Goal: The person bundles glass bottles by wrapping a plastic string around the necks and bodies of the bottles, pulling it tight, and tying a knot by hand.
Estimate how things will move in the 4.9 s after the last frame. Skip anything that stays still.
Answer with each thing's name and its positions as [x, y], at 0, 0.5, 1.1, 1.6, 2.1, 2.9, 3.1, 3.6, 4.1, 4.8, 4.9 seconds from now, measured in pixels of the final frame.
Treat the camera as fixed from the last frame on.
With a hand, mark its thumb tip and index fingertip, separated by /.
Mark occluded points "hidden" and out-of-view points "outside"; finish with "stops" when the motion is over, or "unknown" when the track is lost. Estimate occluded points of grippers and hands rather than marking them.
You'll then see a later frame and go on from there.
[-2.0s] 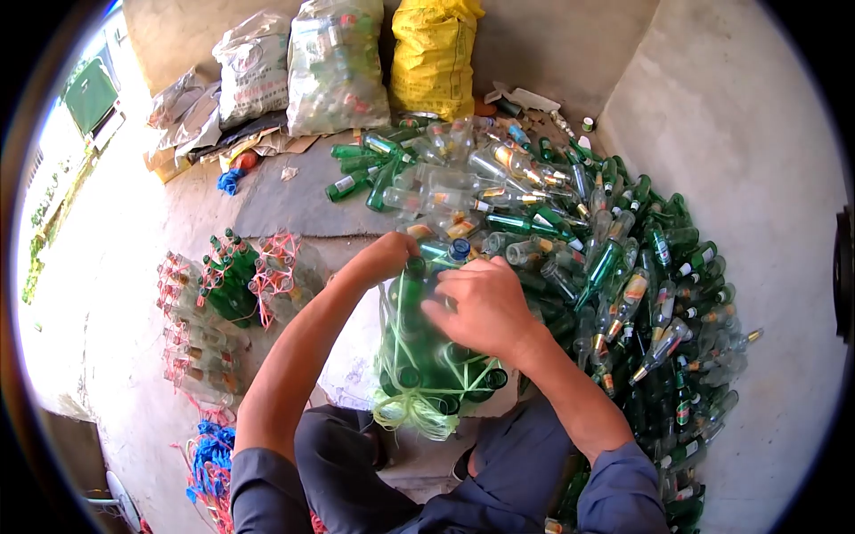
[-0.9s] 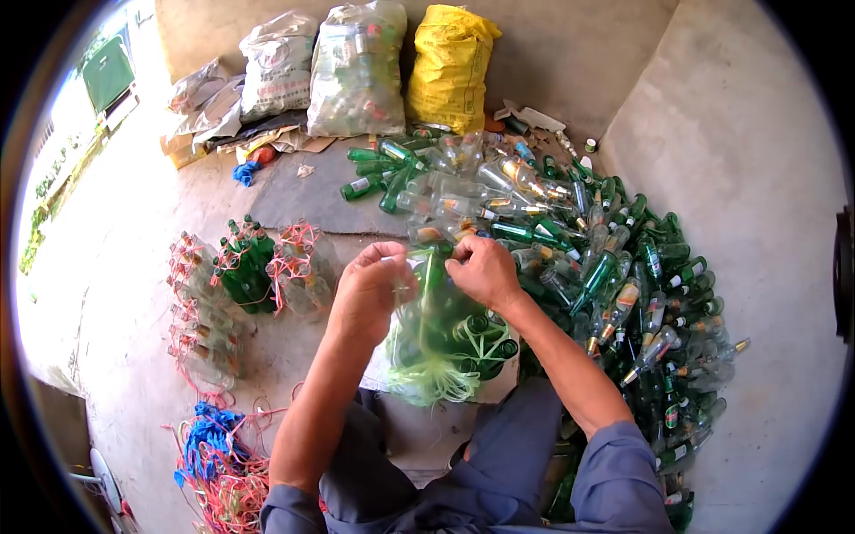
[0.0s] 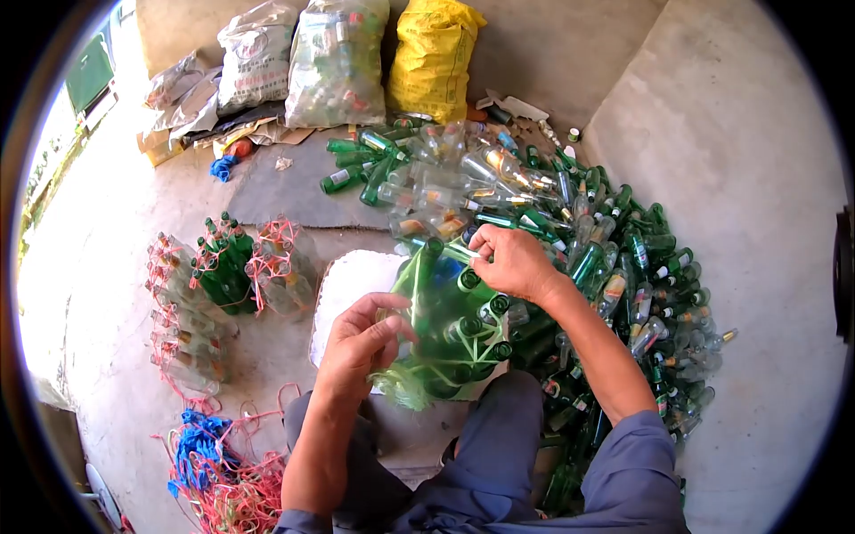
light green plastic string: [414, 363] [413, 355] [408, 354] [405, 352] [403, 356] [401, 351] [401, 352] [395, 345] [385, 368] [374, 364] [375, 366]
left hand: [397, 319]/[405, 304] [401, 293]/[399, 275] [392, 283]/[397, 275] [372, 288]/[375, 283] [370, 292]/[371, 287] [377, 292]/[377, 286] [374, 289]/[374, 283] [350, 287]/[345, 281] [355, 308]/[360, 299] [365, 325]/[371, 318] [366, 330]/[375, 324]
right hand: [478, 260]/[479, 247] [486, 276]/[490, 269] [459, 321]/[463, 310] [454, 317]/[455, 297] [470, 292]/[467, 258] [479, 294]/[445, 239] [479, 294]/[448, 242] [479, 289]/[452, 243] [468, 290]/[451, 242] [386, 388]/[391, 373] [389, 393]/[396, 382]

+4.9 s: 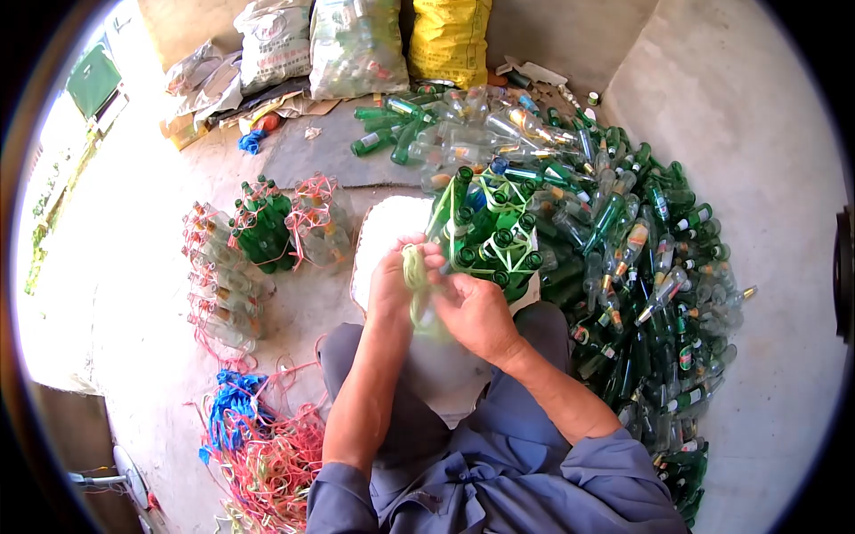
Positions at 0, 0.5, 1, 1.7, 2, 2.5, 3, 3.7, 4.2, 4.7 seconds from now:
light green plastic string: [421, 274] [437, 291] [433, 299] [424, 296] [428, 303] [434, 317] [425, 295] [428, 306] [421, 300] [426, 322]
left hand: [412, 242]/[420, 237] [441, 318]/[441, 315] [411, 315]/[421, 314] [397, 312]/[404, 308] [386, 307]/[395, 306] [386, 308]/[390, 311] [395, 311]/[398, 314] [387, 309]/[392, 313] [401, 319]/[408, 322] [389, 348]/[398, 342]
right hand: [435, 297]/[441, 289] [440, 306]/[441, 317] [446, 309]/[446, 324] [442, 311]/[441, 327] [455, 345]/[456, 356] [518, 392]/[513, 389] [438, 327]/[438, 312] [492, 410]/[502, 409] [424, 309]/[419, 309] [442, 309]/[436, 315]

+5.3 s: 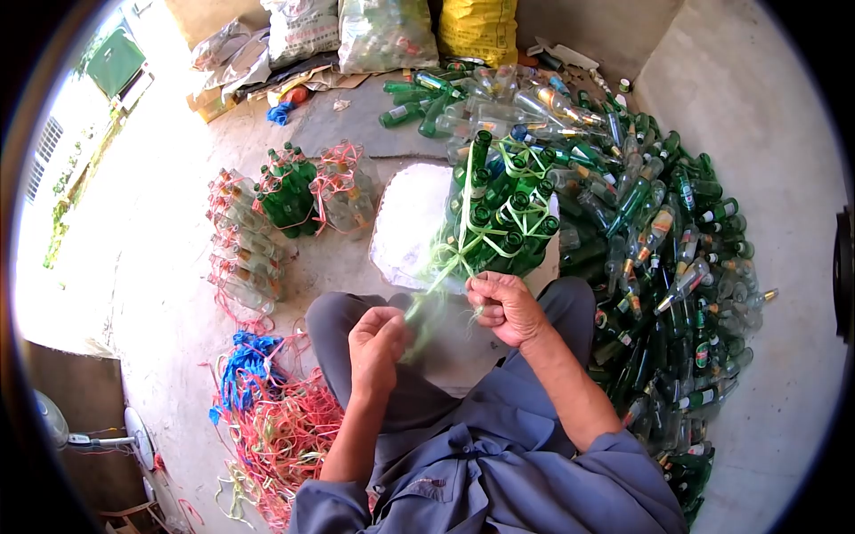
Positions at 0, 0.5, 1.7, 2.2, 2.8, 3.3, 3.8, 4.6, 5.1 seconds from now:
light green plastic string: [444, 274] [452, 275] [473, 265] [460, 262] [449, 244] [433, 246] [418, 231] stops
left hand: [398, 317]/[400, 316] [426, 348]/[433, 353] [461, 259]/[462, 251] [447, 262]/[456, 265] [424, 252]/[430, 254] [418, 239]/[424, 239] [401, 220]/[403, 219] [414, 224]/[409, 216] [412, 218]/[409, 218]
right hand: [478, 281]/[473, 289] [490, 290]/[485, 300] [483, 292]/[482, 307] [477, 317]/[472, 330] [509, 275]/[510, 258] [431, 229]/[422, 223] [422, 216]/[422, 215] stops

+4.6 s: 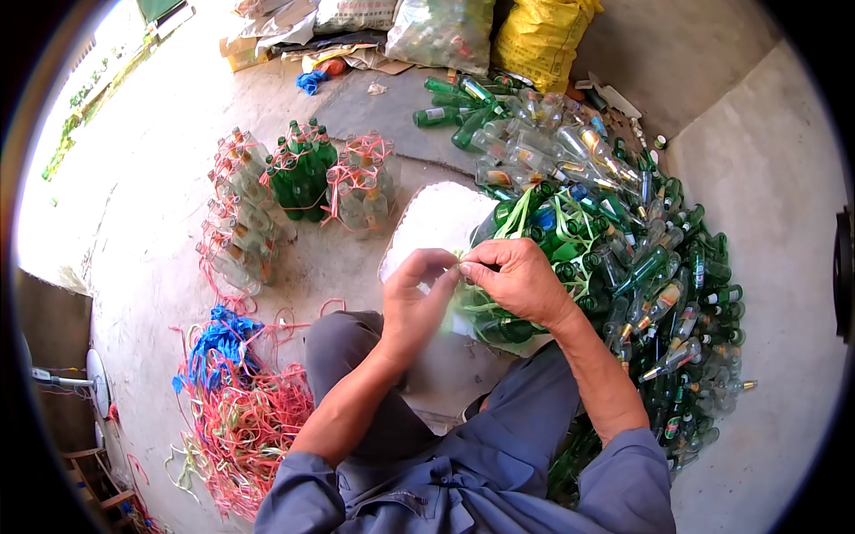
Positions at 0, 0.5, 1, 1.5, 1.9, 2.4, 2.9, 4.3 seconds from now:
light green plastic string: [462, 287] [459, 285] [459, 287] [459, 279] [461, 282] [464, 284] [470, 290] [482, 299]
left hand: [452, 273]/[448, 262] [453, 267]/[449, 266] [451, 262]/[449, 264] [446, 257]/[442, 259] [452, 269]/[447, 263] [452, 272]/[450, 265] [457, 273]/[453, 270] [457, 272]/[461, 223]

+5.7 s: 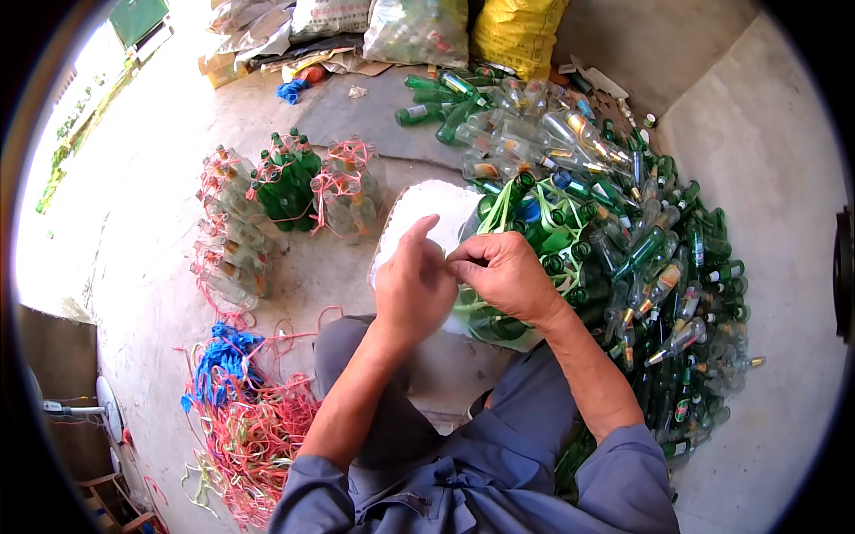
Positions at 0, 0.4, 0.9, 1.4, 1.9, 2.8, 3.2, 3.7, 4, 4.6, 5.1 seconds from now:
light green plastic string: [466, 296] [456, 287] [460, 286] [461, 290] [464, 294] [468, 296] [466, 295] [469, 300] [475, 296] [485, 293] [494, 290]
left hand: [439, 268]/[431, 216] [441, 263]/[431, 228] [434, 263]/[423, 214] [435, 269]/[431, 214] [435, 269]/[435, 223] [437, 267]/[448, 224] [437, 266]/[449, 223] [439, 268]/[448, 230] [441, 266]/[441, 226] [449, 263]/[443, 220] [461, 256]/[455, 214]
right hand: [456, 269]/[454, 266] [454, 267]/[453, 266] [456, 263]/[455, 264] [455, 265]/[454, 267] [458, 265]/[457, 269] [460, 265]/[466, 267] [460, 266]/[461, 267] [460, 265]/[460, 267] [451, 263]/[454, 272] [459, 247]/[465, 267] [468, 232]/[472, 244]

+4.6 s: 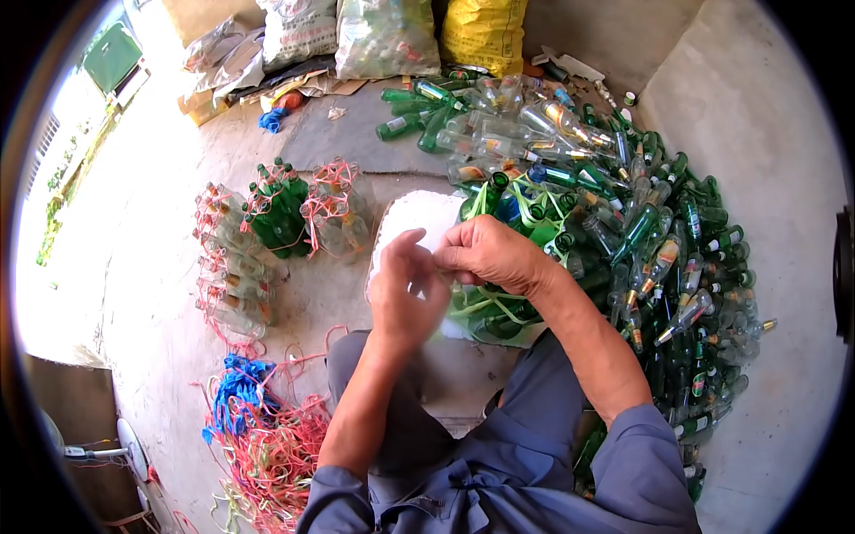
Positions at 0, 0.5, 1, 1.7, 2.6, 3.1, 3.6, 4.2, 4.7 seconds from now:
light green plastic string: [468, 296] [474, 293] [469, 291] [468, 292] [470, 292] [472, 290] [469, 291] [458, 288] [451, 282]
left hand: [431, 272]/[417, 232] [441, 264]/[427, 225] [435, 258]/[412, 213] [436, 258]/[416, 206] [433, 262]/[409, 210] [438, 265]/[421, 215] [437, 258]/[419, 211] [430, 253]/[409, 208] [434, 250]/[418, 216]
right hand: [436, 256]/[445, 274] [437, 241]/[444, 252] [436, 235]/[447, 250] [437, 233]/[442, 247] [441, 243]/[447, 260] [453, 251]/[455, 261] [448, 244]/[452, 259] [446, 248]/[446, 255] [445, 247]/[447, 251]

